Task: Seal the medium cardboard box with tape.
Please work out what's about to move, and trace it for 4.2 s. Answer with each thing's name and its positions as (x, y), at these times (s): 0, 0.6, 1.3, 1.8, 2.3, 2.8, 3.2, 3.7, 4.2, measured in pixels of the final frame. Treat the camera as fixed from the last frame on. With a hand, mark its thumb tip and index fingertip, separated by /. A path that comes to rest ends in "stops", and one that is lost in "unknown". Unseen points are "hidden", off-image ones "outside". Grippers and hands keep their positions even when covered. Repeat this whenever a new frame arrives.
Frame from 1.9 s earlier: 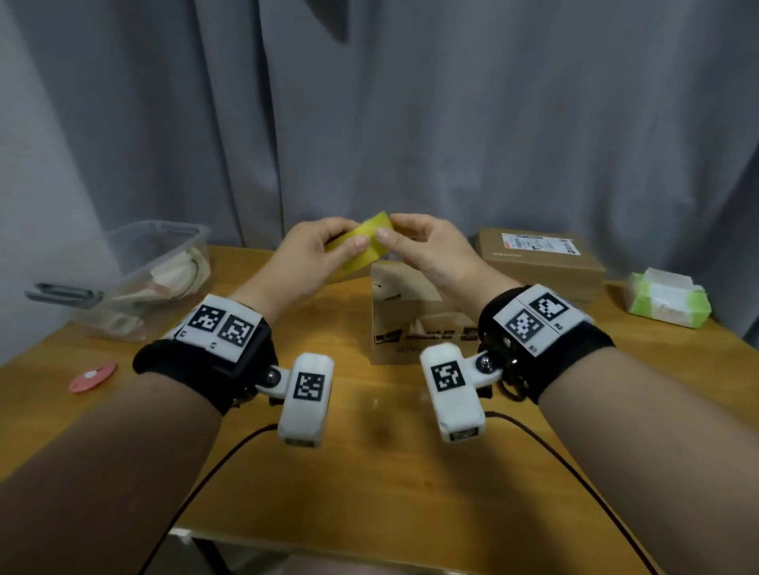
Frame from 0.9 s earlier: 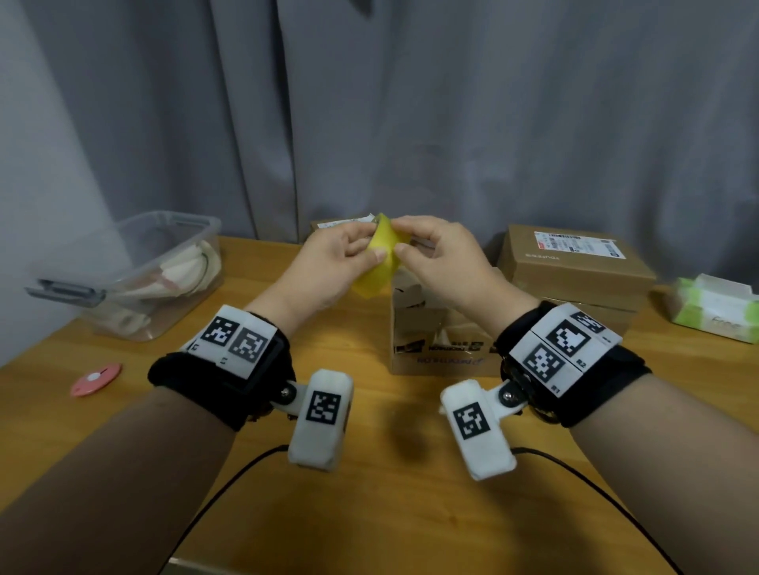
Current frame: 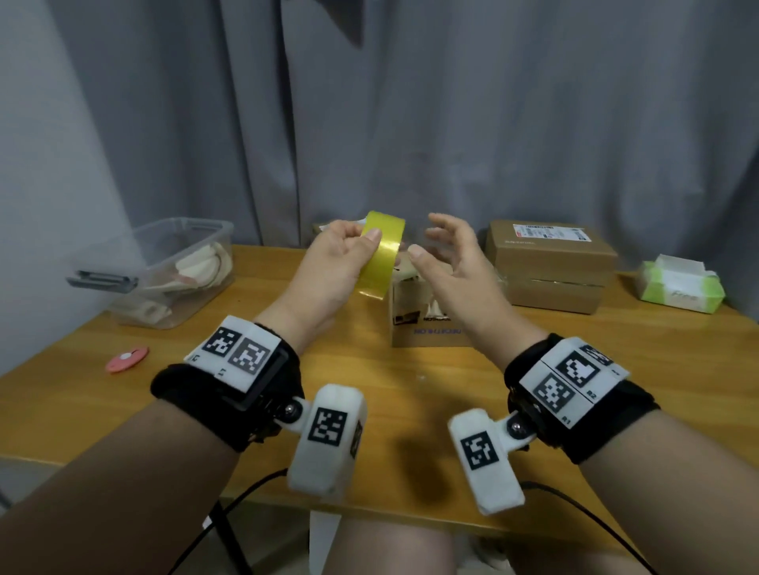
yellow tape roll: (379, 255) (365, 235) (370, 288) (381, 297) (353, 289) (326, 295) (315, 294) (315, 296) (336, 300)
left hand: (375, 231)/(380, 234) (353, 222)/(323, 222) (366, 259)/(377, 237) (371, 269)/(376, 258) (346, 251)/(350, 283) (357, 257)/(324, 275) (353, 258)/(322, 267) (349, 258)/(320, 278) (370, 264)/(334, 277)
right hand: (410, 249)/(428, 216) (399, 240)/(402, 251) (413, 244)/(409, 246) (387, 244)/(389, 211) (377, 232)/(388, 235) (437, 255)/(443, 263) (419, 241)/(426, 249) (417, 249)/(424, 255) (435, 257)/(442, 258)

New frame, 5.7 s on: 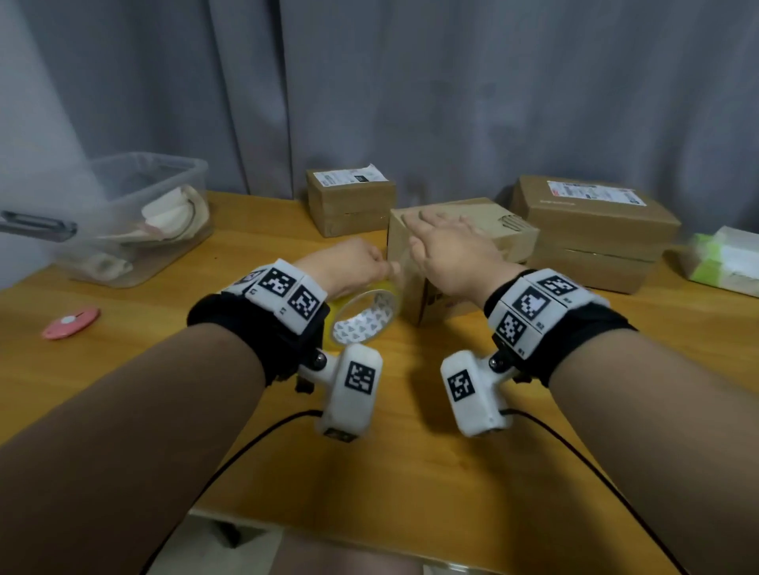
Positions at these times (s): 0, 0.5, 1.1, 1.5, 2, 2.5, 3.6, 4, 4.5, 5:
yellow tape roll: (361, 315) (366, 312) (359, 317) (367, 316) (378, 313) (385, 313) (380, 315) (386, 305) (388, 318) (382, 319)
black-handled scissors: hidden hidden hidden hidden hidden hidden (424, 211) (429, 229) (521, 332) (469, 320)
left hand: (399, 263)/(385, 278) (392, 261)/(391, 268) (392, 267)/(388, 274) (399, 265)/(392, 273) (415, 275)/(404, 283) (417, 267)/(404, 281) (407, 268)/(397, 286) (407, 270)/(396, 288) (413, 278)/(412, 286) (410, 278)/(402, 283)
right hand: (413, 236)/(407, 209) (409, 240)/(405, 209) (400, 251)/(407, 206) (399, 254)/(408, 208) (411, 259)/(413, 208) (474, 207)/(467, 190) (412, 231)/(443, 200) (426, 247)/(439, 221) (502, 333)/(514, 364) (441, 312)/(464, 354)

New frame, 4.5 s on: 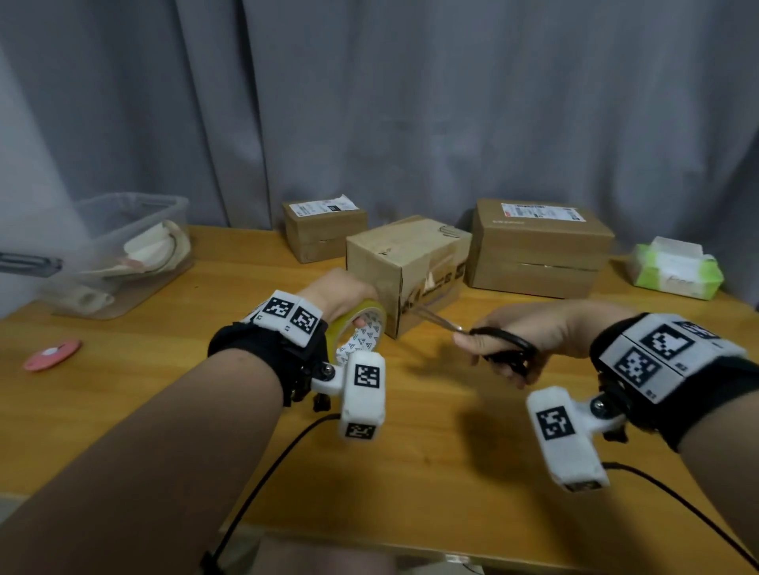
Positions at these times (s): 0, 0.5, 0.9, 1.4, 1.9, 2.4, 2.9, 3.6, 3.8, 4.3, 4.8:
yellow tape roll: (357, 332) (352, 333) (355, 331) (335, 343) (329, 331) (316, 329) (350, 295) (434, 273) (448, 262) (436, 298) (451, 286)
black-handled scissors: (472, 336) (427, 328) (422, 321) (421, 353) (410, 359) stops
left hand: (377, 294)/(378, 302) (375, 295)/(369, 299) (373, 291)/(369, 301) (354, 297)/(350, 303) (351, 287)/(344, 291) (340, 282)/(333, 283) (359, 232)/(357, 238) (417, 203)/(413, 211) (417, 209)/(415, 220) (380, 233)/(373, 237) (380, 235)/(373, 244)
right hand: (451, 336)/(469, 366) (398, 320)/(425, 360) (394, 328)/(425, 348) (415, 387)/(441, 358) (404, 276)/(412, 285) (369, 272)/(380, 237) (375, 247)/(381, 254) (417, 205)/(432, 188) (430, 194)/(441, 198) (410, 245)/(426, 260) (420, 249)/(439, 245)

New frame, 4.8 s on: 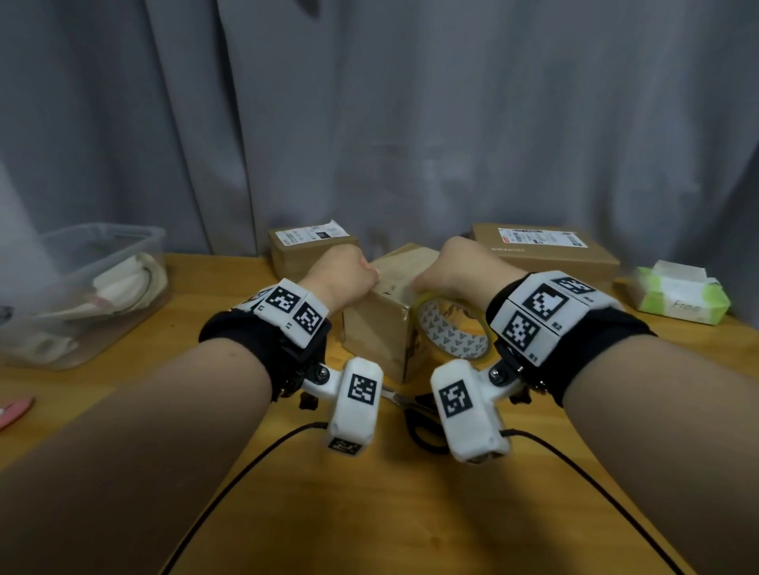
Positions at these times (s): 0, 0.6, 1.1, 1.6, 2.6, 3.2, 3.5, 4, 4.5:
yellow tape roll: (453, 326) (437, 322) (457, 332) (454, 359) (363, 342) (344, 350) (347, 341) (339, 356) (336, 351)
medium Decathlon cardboard box: (395, 312) (395, 312) (404, 314) (417, 311) (448, 324) (424, 326) (434, 323) stops
left hand: (373, 269)/(366, 279) (360, 260)/(366, 250) (398, 285)/(403, 273) (429, 295)/(401, 281) (392, 320)/(372, 288) (374, 312)/(367, 292) (369, 317)/(360, 292) (368, 329)/(368, 309) (366, 321)/(362, 299)
right hand: (418, 285)/(439, 281) (403, 288)/(431, 287) (437, 275)/(443, 287) (442, 302)/(435, 314) (392, 279)/(419, 275) (386, 274)/(403, 258) (385, 275)/(404, 265) (380, 293)/(406, 269) (393, 281)/(395, 259)

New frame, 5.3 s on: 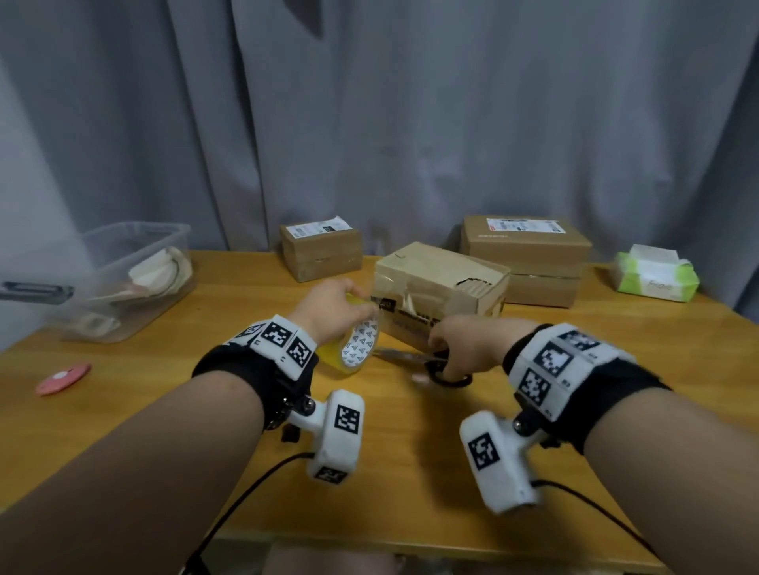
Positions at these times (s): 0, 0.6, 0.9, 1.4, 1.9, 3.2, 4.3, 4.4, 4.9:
yellow tape roll: (352, 339) (354, 343) (357, 327) (349, 325) (348, 325) (314, 334) (306, 343) (316, 343) (312, 363)
medium Decathlon cardboard box: (439, 296) (439, 296) (439, 296) (439, 296) (439, 296) (418, 294) stops
black-handled scissors: (429, 362) (442, 323) (423, 313) (416, 310) (417, 306) (400, 357) stops
left hand: (378, 306)/(367, 296) (371, 301)/(368, 296) (377, 299)/(372, 304) (371, 298)/(371, 299) (371, 298)/(370, 301) (334, 286)/(336, 292) (337, 301)/(326, 272) (339, 303)/(338, 291) (348, 315)/(344, 309)
right hand: (444, 371)/(442, 358) (423, 318)/(436, 350) (399, 304)/(417, 337) (389, 302)/(411, 328) (388, 307)/(425, 327) (374, 255)/(378, 239) (338, 288)/(345, 295) (346, 288)/(351, 294) (384, 246)/(389, 239)

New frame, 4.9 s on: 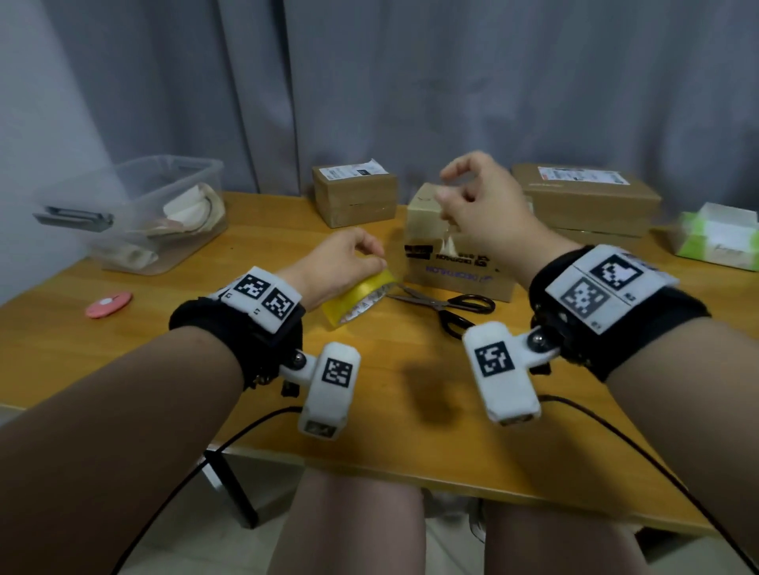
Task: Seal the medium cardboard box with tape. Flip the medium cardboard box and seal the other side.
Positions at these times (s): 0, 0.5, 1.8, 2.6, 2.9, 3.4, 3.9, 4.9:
yellow tape roll: (358, 296) (362, 295) (344, 276) (344, 276) (344, 276) (344, 276) (351, 270) (364, 258)
medium Decathlon cardboard box: (463, 245) (463, 245) (465, 235) (479, 234) (473, 235) (503, 243) (507, 253) (529, 268)
left hand: (388, 258)/(384, 251) (393, 266)/(387, 247) (394, 259)/(376, 217) (425, 224)/(420, 212) (444, 194)/(435, 212) (493, 245)/(481, 212) (470, 217)/(470, 214) (366, 247)/(362, 230)
right hand: (434, 182)/(440, 175) (393, 250)/(395, 257) (476, 229)/(487, 179) (491, 211)/(493, 200) (497, 202)/(489, 204) (523, 223)/(515, 222) (495, 224)/(477, 210) (443, 219)/(455, 190)

